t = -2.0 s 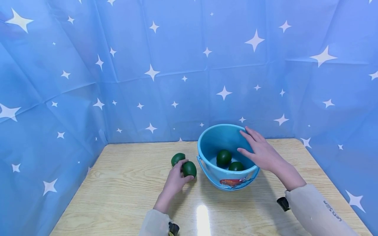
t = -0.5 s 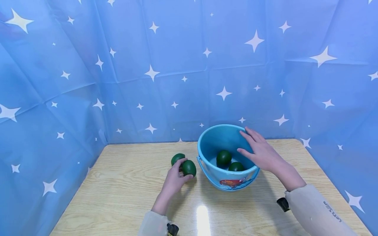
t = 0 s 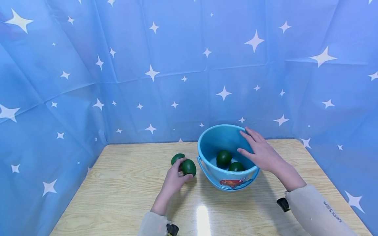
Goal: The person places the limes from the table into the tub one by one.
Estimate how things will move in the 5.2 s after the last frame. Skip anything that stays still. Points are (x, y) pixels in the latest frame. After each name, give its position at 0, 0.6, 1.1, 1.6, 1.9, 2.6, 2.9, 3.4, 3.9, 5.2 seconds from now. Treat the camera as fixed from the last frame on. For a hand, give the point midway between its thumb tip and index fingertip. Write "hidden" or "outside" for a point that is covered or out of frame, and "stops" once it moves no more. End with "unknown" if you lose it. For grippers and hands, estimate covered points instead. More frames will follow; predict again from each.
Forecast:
green lime: (188, 168) (188, 167) (188, 166) (187, 165) (187, 164) (187, 163) (187, 163) (187, 162) stops
left hand: (194, 166) (194, 165) (193, 164) (193, 163) (193, 162) (193, 163) (193, 162) (192, 161) (192, 161) (191, 159)

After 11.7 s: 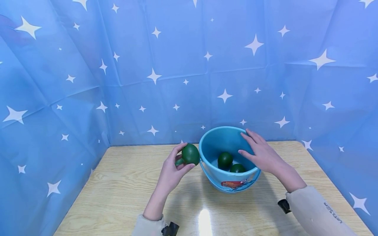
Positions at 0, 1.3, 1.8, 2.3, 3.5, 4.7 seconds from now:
green lime: (190, 155) (192, 154) (194, 153) (195, 153) (199, 152) (205, 150)
left hand: (195, 154) (198, 153) (199, 153) (200, 152) (205, 151) (210, 149)

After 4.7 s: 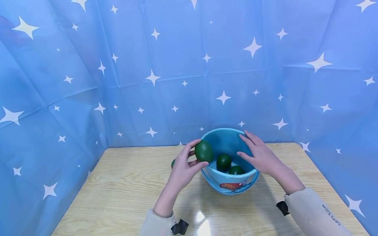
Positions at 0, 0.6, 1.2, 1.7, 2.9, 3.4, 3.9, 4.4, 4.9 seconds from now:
green lime: (204, 152) (207, 152) (209, 152) (213, 152) hidden (216, 152) hidden hidden hidden
left hand: (209, 151) (212, 151) (215, 150) (218, 150) unknown

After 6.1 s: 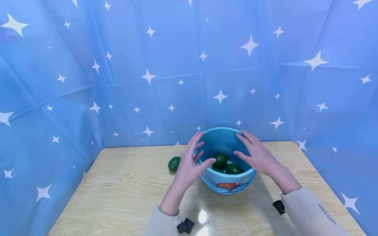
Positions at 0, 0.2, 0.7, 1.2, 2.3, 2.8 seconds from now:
left hand: (214, 144) (212, 144) (208, 145) (205, 147) (198, 150) (194, 151)

